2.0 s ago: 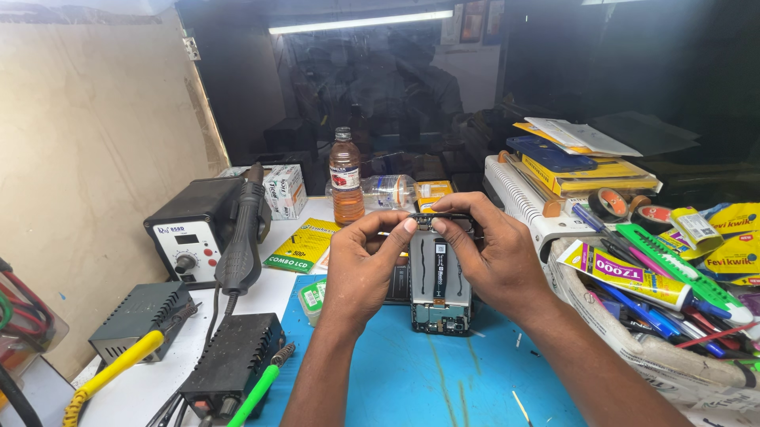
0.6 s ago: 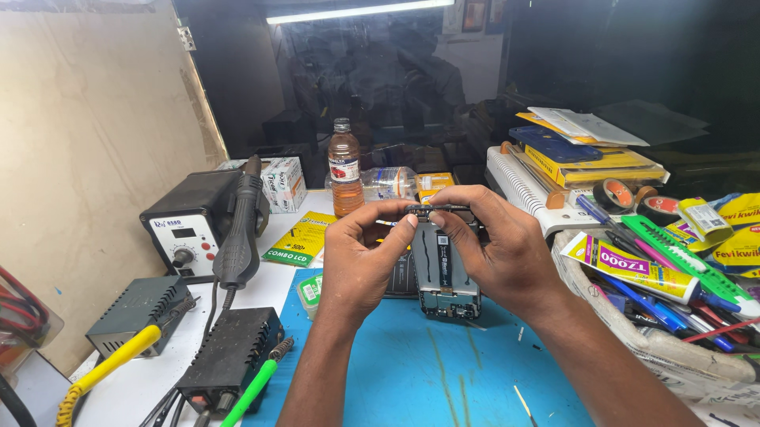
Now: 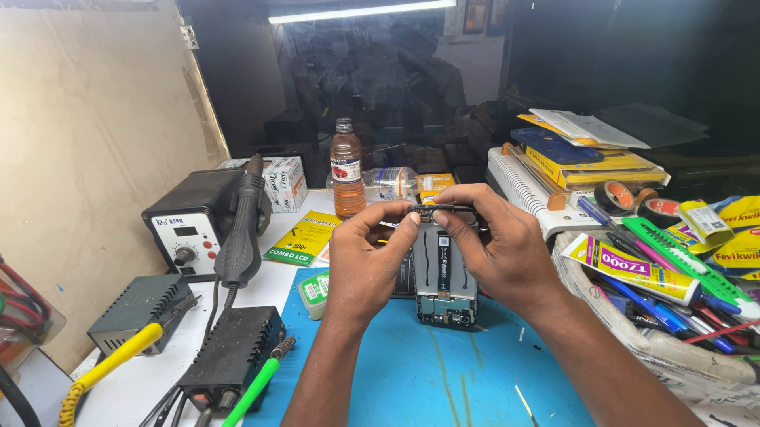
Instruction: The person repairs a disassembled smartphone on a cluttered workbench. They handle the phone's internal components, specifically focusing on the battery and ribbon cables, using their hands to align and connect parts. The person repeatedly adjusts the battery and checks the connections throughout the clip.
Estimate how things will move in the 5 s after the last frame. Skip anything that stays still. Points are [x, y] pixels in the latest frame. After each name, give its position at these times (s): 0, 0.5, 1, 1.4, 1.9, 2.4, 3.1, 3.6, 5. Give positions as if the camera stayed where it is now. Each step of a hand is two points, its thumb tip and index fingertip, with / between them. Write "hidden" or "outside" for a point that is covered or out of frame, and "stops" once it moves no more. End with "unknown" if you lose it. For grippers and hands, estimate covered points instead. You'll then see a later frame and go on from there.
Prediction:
right hand: [439, 221]/[442, 204] [439, 223]/[442, 207] [437, 224]/[440, 206] [444, 218]/[442, 201] [435, 229]/[431, 216] [437, 225]/[440, 207] stops

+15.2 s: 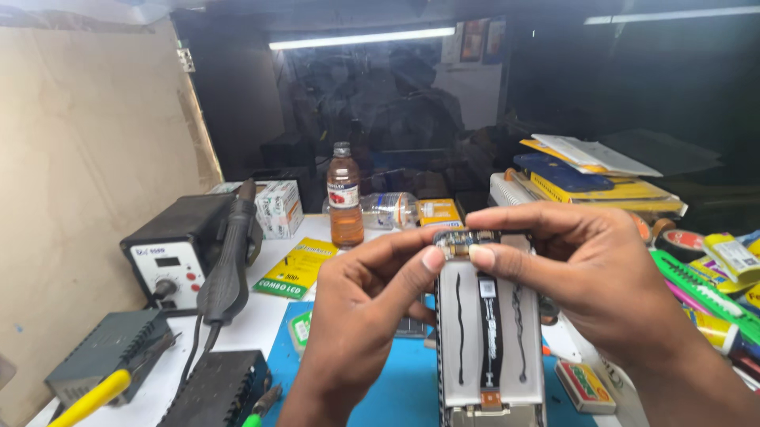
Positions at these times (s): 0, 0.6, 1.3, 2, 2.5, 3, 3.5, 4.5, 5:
opened smartphone chassis: [489, 342] [476, 315] [470, 318] [471, 311] [465, 307] [461, 306] [458, 306] [456, 312] [450, 327]
left hand: [434, 259]/[448, 236] [434, 240]/[446, 221] [434, 238]/[442, 228] [431, 239]/[440, 225] [436, 242]/[443, 227] [435, 241]/[441, 227] [435, 244]/[442, 230] [429, 258]/[435, 245] [429, 259]/[436, 266]
right hand: [491, 258]/[475, 226] [487, 247]/[477, 220] [467, 252]/[449, 237] [463, 247]/[451, 218] [460, 251]/[455, 226] [457, 251]/[454, 227] [452, 254]/[449, 230] [467, 242]/[457, 228] [462, 253]/[450, 239]

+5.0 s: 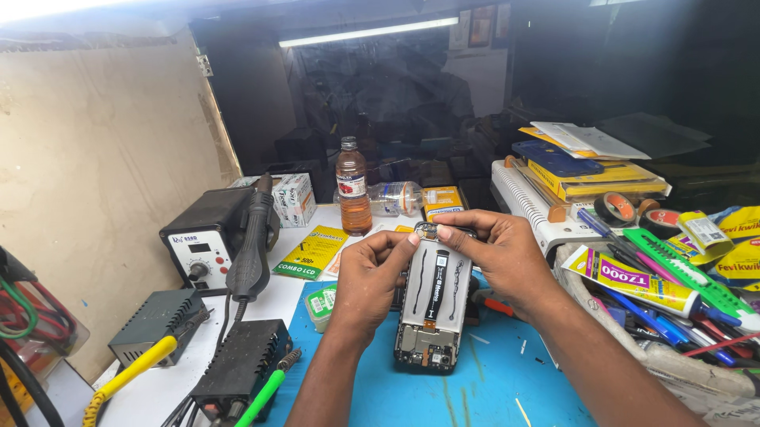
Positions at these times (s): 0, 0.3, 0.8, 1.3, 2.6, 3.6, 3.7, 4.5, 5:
opened smartphone chassis: [435, 297] [430, 307] [430, 242] [367, 250] [342, 257] [386, 273] stops
black phone battery: [401, 297] [401, 297] [401, 297] [401, 297] [442, 231] [403, 262] [402, 261] [395, 273] [390, 277]
left hand: [416, 239]/[423, 247] [414, 233]/[416, 258] [381, 244]/[372, 235] [312, 217]/[368, 207] [281, 219]/[363, 217] [327, 221]/[396, 217] [325, 223]/[399, 218] [330, 224]/[401, 233] [329, 225]/[403, 235]
right hand: [444, 234]/[435, 223] [438, 246]/[430, 236] [484, 221]/[481, 216] [430, 258]/[420, 266] [459, 221]/[438, 231] [421, 253]/[417, 247] [421, 255]/[419, 249] [413, 265]/[415, 261] [401, 278]/[411, 263]

